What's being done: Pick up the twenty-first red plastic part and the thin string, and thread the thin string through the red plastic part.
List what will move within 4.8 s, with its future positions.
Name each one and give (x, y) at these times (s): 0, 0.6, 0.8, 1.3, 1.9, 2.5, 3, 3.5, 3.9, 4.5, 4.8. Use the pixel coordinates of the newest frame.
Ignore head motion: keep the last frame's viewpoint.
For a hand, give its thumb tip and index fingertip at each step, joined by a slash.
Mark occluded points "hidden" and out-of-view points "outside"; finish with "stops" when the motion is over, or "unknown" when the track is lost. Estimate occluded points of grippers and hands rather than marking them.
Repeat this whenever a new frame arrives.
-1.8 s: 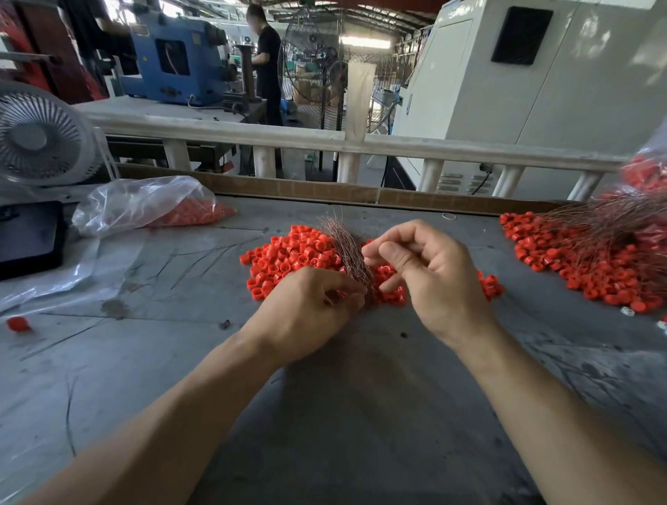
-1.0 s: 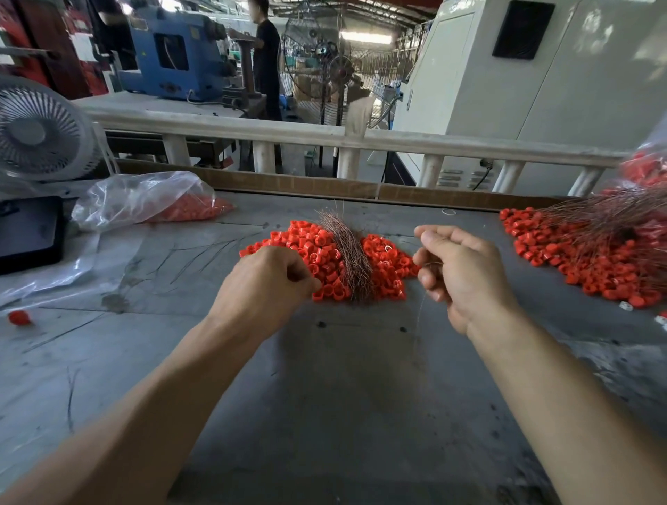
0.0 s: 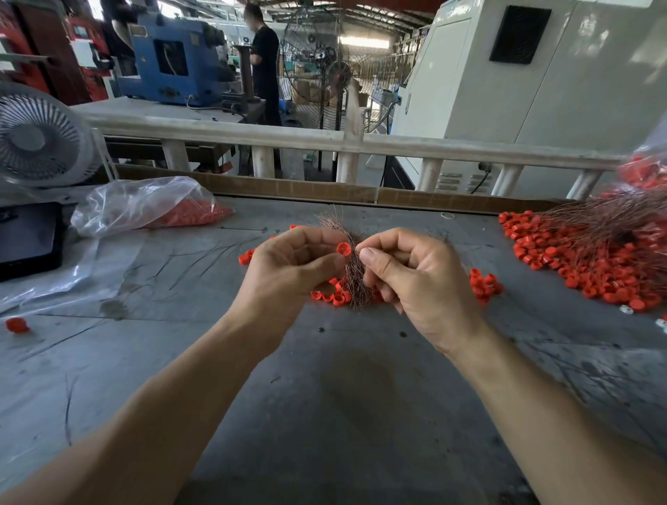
left hand: (340, 264)/(340, 244) (352, 268)/(346, 251) (354, 273)/(350, 250) (350, 270)/(343, 250) (343, 260)/(346, 245) (338, 257)/(348, 240) (340, 251)/(347, 244) (339, 253)/(340, 249) (339, 257)/(339, 252) stops
right hand: (365, 253)/(360, 255) (362, 252)/(357, 254) (360, 255)/(356, 255) (358, 258)/(353, 261) (363, 253)/(360, 259) (370, 253)/(359, 260) (364, 265)/(350, 251) (418, 273)/(418, 280) (393, 283)/(401, 293) (395, 270)/(397, 271) (376, 256)/(377, 246)

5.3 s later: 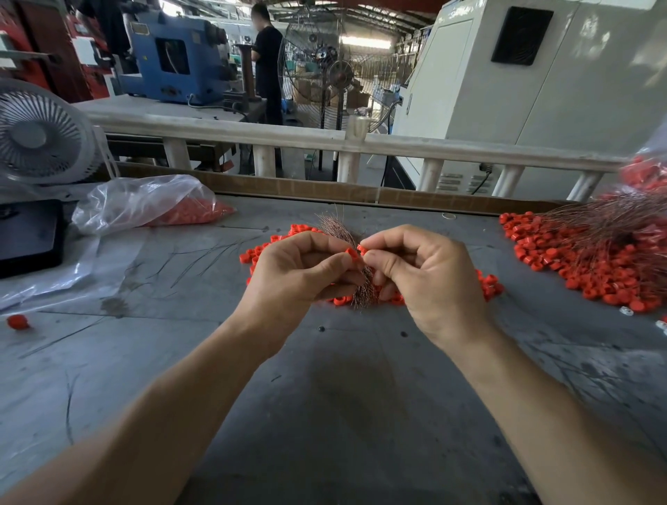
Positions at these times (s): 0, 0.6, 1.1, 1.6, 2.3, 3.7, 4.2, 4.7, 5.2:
thin copper-colored string: hidden hidden hidden hidden hidden (325, 235) (334, 255) (330, 255) (424, 242)
red plastic cup-shaped part: (351, 253) (352, 255) (352, 251) (360, 253) (354, 251) (348, 261) (354, 273) (367, 276) hidden
red plastic insert cap: (362, 250) (355, 252) (353, 249) (361, 251) (355, 249) (349, 260) (354, 272) hidden hidden
left hand: (348, 260)/(348, 255) (347, 264)/(349, 254) (352, 258)/(353, 259) (344, 255)/(355, 259) (340, 247)/(349, 253) (329, 243)/(333, 242) (314, 236)/(309, 238) (293, 232)/(293, 234) (295, 240)/(302, 241)
right hand: (364, 255)/(362, 248) (361, 259)/(354, 247) (350, 262)/(353, 251) (359, 256)/(362, 254) (348, 255)/(355, 248) (344, 268)/(339, 249) (351, 280)/(348, 272) (365, 284)/(358, 278) (428, 244)/(425, 239)

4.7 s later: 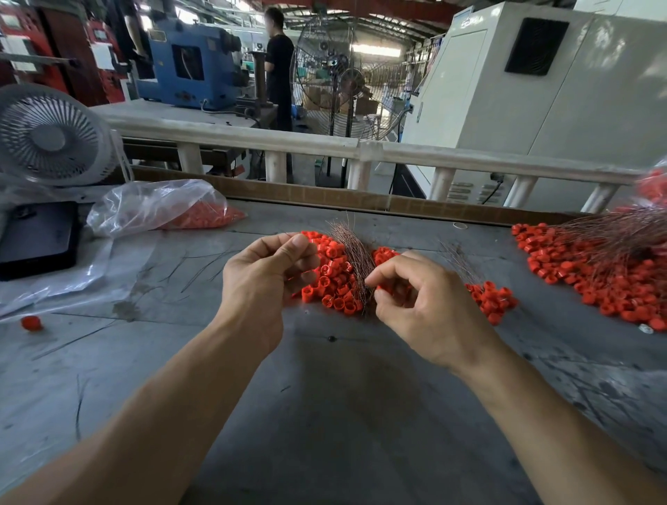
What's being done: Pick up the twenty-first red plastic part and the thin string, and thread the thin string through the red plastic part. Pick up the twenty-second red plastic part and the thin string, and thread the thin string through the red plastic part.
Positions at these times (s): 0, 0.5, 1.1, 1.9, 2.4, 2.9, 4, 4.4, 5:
thin copper-colored string: (342, 264) (437, 253) (468, 268) hidden hidden hidden hidden hidden hidden
thin copper-colored string: hidden hidden hidden hidden (355, 280) (373, 239) (361, 271) (360, 268) (428, 334)
left hand: (306, 240)/(306, 242) (307, 248)/(314, 249) (313, 265)/(322, 268) (346, 301)/(344, 303) (357, 293)/(359, 288) (354, 276)/(363, 270) (355, 273)/(356, 272) (335, 266)/(338, 267) (329, 301)/(336, 287)
right hand: (377, 295)/(370, 288) (441, 255)/(438, 250) (495, 284)/(484, 298) (370, 297)/(364, 289) (363, 279)/(360, 277) (407, 230)/(385, 217) (366, 273)/(365, 277) (378, 270)/(377, 281) (409, 256)/(410, 267)

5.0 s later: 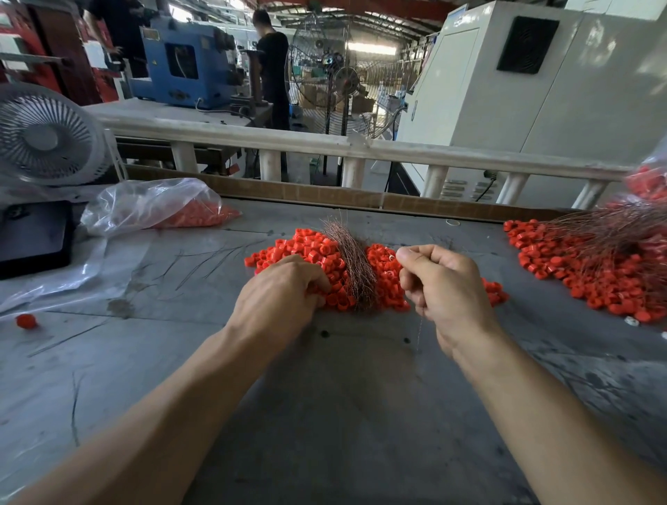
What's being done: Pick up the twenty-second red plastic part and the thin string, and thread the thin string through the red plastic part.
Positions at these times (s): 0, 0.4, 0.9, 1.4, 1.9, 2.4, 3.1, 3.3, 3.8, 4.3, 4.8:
thin copper-colored string: (419, 328) (410, 328) (362, 266) (360, 267) (358, 270) (362, 267) (363, 273) (363, 274) (362, 270) (363, 272) hidden
left hand: (323, 297)/(330, 284) (329, 269)/(330, 260) (345, 273)/(350, 252) (349, 276)/(348, 258) (345, 274)/(350, 256) (343, 271)/(351, 257) (345, 266)/(352, 256) (347, 265)/(351, 257) (346, 265)/(346, 258) (349, 268)/(349, 262) (355, 270)/(356, 264)
right hand: (400, 252)/(401, 263) (378, 258)/(378, 269) (362, 263)/(362, 269) (360, 264)/(361, 274) (360, 268)/(361, 277) (365, 267)/(364, 275) (372, 271)/(360, 264) (364, 272)/(356, 270) (408, 286)/(416, 295) (405, 297)/(409, 307) (381, 257)/(374, 256)

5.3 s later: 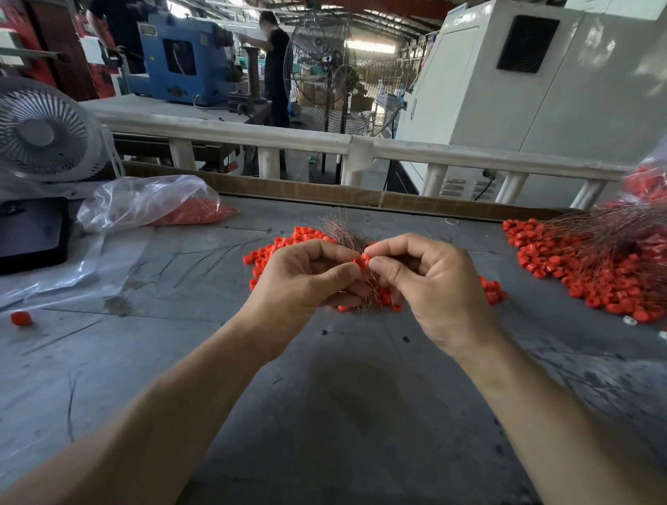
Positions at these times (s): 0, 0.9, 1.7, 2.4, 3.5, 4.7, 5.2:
thin copper-colored string: hidden hidden hidden hidden (346, 259) (327, 258) (324, 254)
red plastic cup-shaped part: (360, 262) (360, 264) (362, 259) (364, 261) (357, 265) (373, 284) (382, 279)
red plastic insert cap: (366, 257) (361, 261) (364, 257) (364, 259) (358, 264) (374, 283) (382, 278)
left hand: (357, 271)/(357, 265) (353, 272)/(357, 267) (350, 262)/(362, 267) (351, 266)/(363, 270) (340, 252)/(347, 255) (276, 230)/(276, 232) (262, 225)/(271, 232)
right hand: (370, 261)/(367, 255) (368, 267)/(361, 263) (363, 262)/(368, 258) (361, 264)/(367, 261) (352, 265)/(352, 256) (375, 288)/(366, 284) (384, 282)/(375, 276)

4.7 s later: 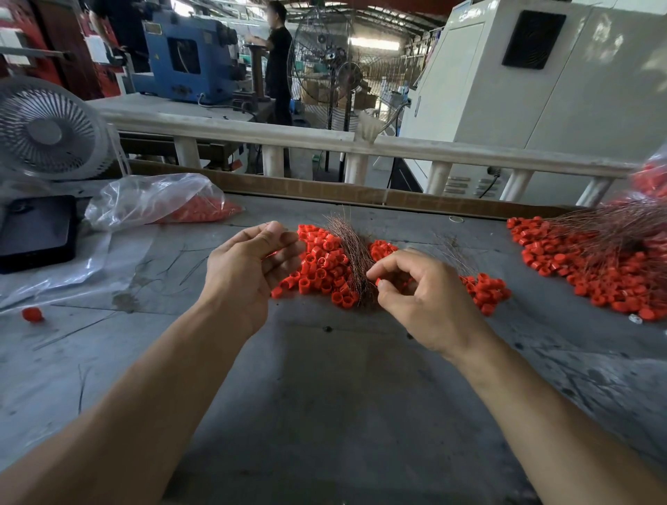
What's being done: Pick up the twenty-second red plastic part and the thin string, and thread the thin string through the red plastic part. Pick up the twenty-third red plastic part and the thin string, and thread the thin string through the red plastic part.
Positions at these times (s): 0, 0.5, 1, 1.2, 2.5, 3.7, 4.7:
thin copper-colored string: (331, 255) (329, 252) (465, 261) (466, 263) hidden hidden hidden
red plastic cup-shaped part: (378, 281) (387, 276) hidden hidden (514, 289) stops
thin copper-colored string: hidden hidden hidden hidden hidden (356, 251) (407, 311)
left hand: (281, 227)/(281, 230) (267, 222)/(276, 229) (278, 244)/(291, 239) (281, 248)/(293, 244) (334, 285)/(334, 283) (338, 244)/(339, 255) (307, 283)/(300, 279)
right hand: (380, 285)/(370, 282) (388, 280)/(379, 273) (496, 273)/(482, 289) (494, 275)/(489, 290) (371, 284)/(372, 284) (368, 255)/(368, 258) (399, 242)/(392, 250)

